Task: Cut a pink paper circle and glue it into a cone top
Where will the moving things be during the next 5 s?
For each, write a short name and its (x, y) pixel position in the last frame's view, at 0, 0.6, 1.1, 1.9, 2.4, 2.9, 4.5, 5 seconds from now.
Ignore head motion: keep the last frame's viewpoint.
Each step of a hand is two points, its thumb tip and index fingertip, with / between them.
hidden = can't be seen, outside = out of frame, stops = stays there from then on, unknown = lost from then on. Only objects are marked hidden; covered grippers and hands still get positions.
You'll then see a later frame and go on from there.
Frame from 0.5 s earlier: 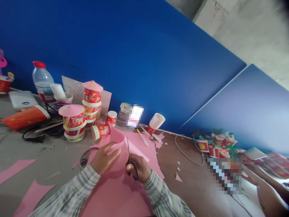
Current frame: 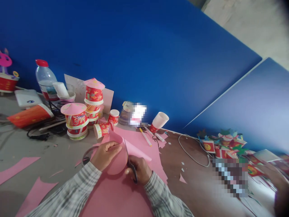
black-handled scissors: (129, 160) (128, 159) (128, 159) (130, 158) (143, 151) (136, 156) (146, 151) (143, 153)
pink paper circle: (117, 159) (117, 159) (117, 160) (116, 160) (120, 156) (123, 169) (131, 154) (128, 153)
left hand: (121, 147)/(121, 149) (120, 146)/(119, 150) (120, 145)/(117, 151) (119, 145)/(117, 151) (121, 147)/(121, 146) (128, 154)/(126, 155) (127, 154)/(126, 142) (131, 158)/(130, 153)
right hand: (124, 173)/(125, 168) (123, 172)/(125, 167) (122, 170)/(126, 168) (124, 170)/(128, 168) (135, 164)/(135, 148) (129, 166)/(131, 160) (138, 155)/(141, 149) (134, 156)/(137, 152)

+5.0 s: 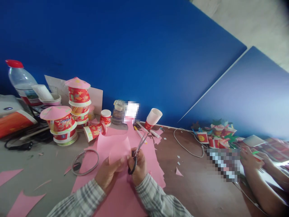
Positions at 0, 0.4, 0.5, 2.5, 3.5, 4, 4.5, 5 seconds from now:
black-handled scissors: (137, 153) (130, 158) (128, 160) stops
pink paper circle: (120, 154) (116, 151) (114, 149) stops
right hand: (127, 157)/(131, 152) (122, 165)/(124, 156) (119, 168)/(122, 159) (120, 167)/(121, 163) (120, 168)/(122, 163) (122, 168)/(123, 165) unknown

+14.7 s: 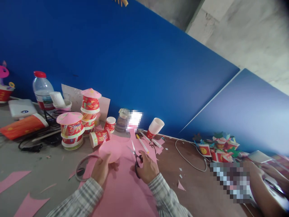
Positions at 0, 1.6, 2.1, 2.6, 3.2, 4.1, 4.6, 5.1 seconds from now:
black-handled scissors: (136, 157) (139, 163) (139, 163) (139, 163) (139, 163) (133, 159) (139, 156) (138, 157)
pink paper circle: (110, 151) (124, 165) (124, 167) (124, 169) (122, 176) stops
white pen with yellow end: (142, 143) (142, 143) (142, 143) (151, 155) (138, 164) (141, 155) (151, 156) (139, 170)
right hand: (134, 166)/(137, 152) (135, 156)/(135, 162) (143, 149)/(143, 145) (155, 157)/(148, 155) (141, 167)/(141, 165) (135, 171)/(137, 156) (146, 161)/(149, 153) (143, 171)/(138, 168)

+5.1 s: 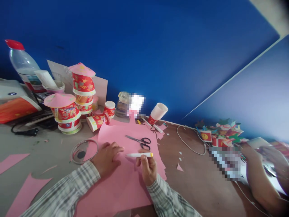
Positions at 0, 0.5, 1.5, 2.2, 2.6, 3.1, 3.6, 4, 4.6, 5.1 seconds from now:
white pen with yellow end: (140, 155) (137, 158) (135, 156) (134, 156) (134, 156) (134, 156) (142, 153) (145, 143) (148, 138) (149, 126)
left hand: (119, 163)/(125, 151) (118, 169)/(125, 151) (118, 169)/(125, 151) (119, 168)/(125, 151) (119, 168)/(125, 151) (118, 168)/(125, 151) (118, 166)/(125, 151) (119, 149)/(123, 142) (121, 150)/(122, 141) (123, 152)/(125, 146)
right hand: (144, 156)/(139, 152) (137, 158)/(134, 156) (136, 155)/(132, 154) (136, 156)/(132, 155) (135, 156)/(131, 155) (135, 156)/(132, 155) (143, 154)/(139, 151) (143, 152)/(142, 144) (145, 144)/(144, 140) (146, 134)/(146, 133)

